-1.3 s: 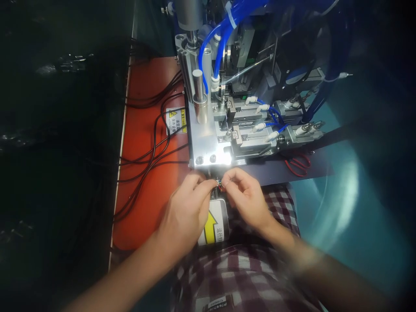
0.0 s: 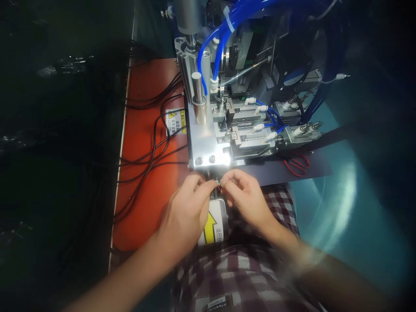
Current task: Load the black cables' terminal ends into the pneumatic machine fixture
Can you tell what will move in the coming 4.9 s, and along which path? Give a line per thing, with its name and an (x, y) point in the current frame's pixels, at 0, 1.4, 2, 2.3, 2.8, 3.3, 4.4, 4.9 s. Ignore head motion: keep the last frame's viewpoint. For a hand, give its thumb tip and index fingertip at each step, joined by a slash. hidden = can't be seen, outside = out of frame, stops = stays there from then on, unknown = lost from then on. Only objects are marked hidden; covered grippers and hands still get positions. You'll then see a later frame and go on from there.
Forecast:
right hand: (222, 181)/(224, 187) (222, 182)/(226, 188) (222, 183)/(224, 189) (222, 184)/(226, 189) (221, 180)/(225, 187) (223, 183)/(226, 189) (219, 190)/(221, 196) (225, 186)/(225, 191)

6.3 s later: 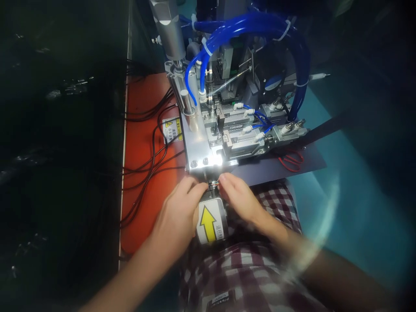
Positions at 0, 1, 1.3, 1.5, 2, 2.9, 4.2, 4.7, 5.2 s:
black cable with metal terminal: (211, 185) (209, 184) (209, 183) (194, 187) (190, 186) (186, 186) (164, 175) stops
left hand: (197, 196)/(208, 190) (197, 194)/(208, 189) (193, 198)/(206, 189) (177, 210)/(186, 196) (170, 202)/(178, 192) (164, 209)/(182, 190) (159, 186)/(174, 175) (129, 254)/(142, 235) outside/(99, 277)
right hand: (220, 176)/(224, 191) (217, 179)/(223, 191) (217, 179)/(223, 191) (218, 180)/(224, 191) (218, 180)/(225, 191) (225, 177)/(228, 191) (249, 223)/(255, 228) unknown

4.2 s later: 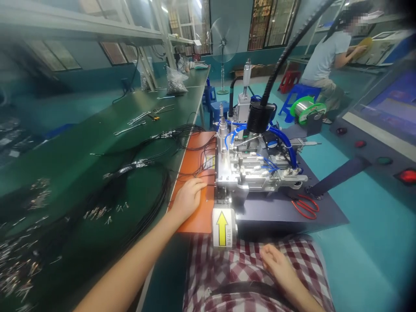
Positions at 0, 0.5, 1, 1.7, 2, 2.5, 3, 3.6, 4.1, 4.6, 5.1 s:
black cable with metal terminal: hidden hidden (156, 221) (221, 216) (228, 207) (232, 204) (231, 204) (232, 204) (233, 204) (238, 212) (235, 207)
left hand: (198, 189)/(208, 186) (176, 220)/(183, 215) (153, 222)/(167, 218) (219, 221)/(225, 222) (227, 212)/(229, 211) (233, 204)/(234, 205) (232, 200)/(229, 208) (235, 202)/(232, 209) (235, 203)/(233, 209) (239, 212)/(235, 217) (235, 206)/(232, 213)

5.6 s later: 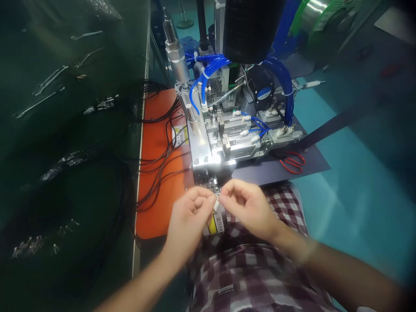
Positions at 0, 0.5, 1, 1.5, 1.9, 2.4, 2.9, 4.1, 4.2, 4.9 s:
black cable with metal terminal: (216, 196) (214, 196) (216, 194) (214, 188) (214, 181) stops
left hand: (217, 195)/(214, 205) (218, 194)/(213, 206) (215, 201)/(216, 202) (211, 190)/(214, 191) (204, 189)/(214, 184) stops
right hand: (219, 197)/(223, 201) (218, 196)/(224, 205) (220, 196)/(224, 206) (218, 182)/(224, 192) (217, 177)/(223, 185) (219, 177)/(223, 186) (221, 180)/(220, 186) (219, 178)/(222, 185) stops

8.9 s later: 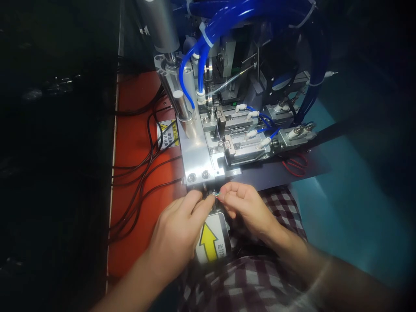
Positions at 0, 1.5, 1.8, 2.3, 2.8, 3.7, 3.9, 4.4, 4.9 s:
right hand: (217, 197)/(222, 201) (218, 194)/(221, 200) (221, 191)/(222, 201) (222, 199)/(223, 202) (222, 197)/(225, 201) (218, 189)/(222, 198) (222, 182)/(223, 197) (218, 188)/(224, 199) (221, 184)/(224, 203)

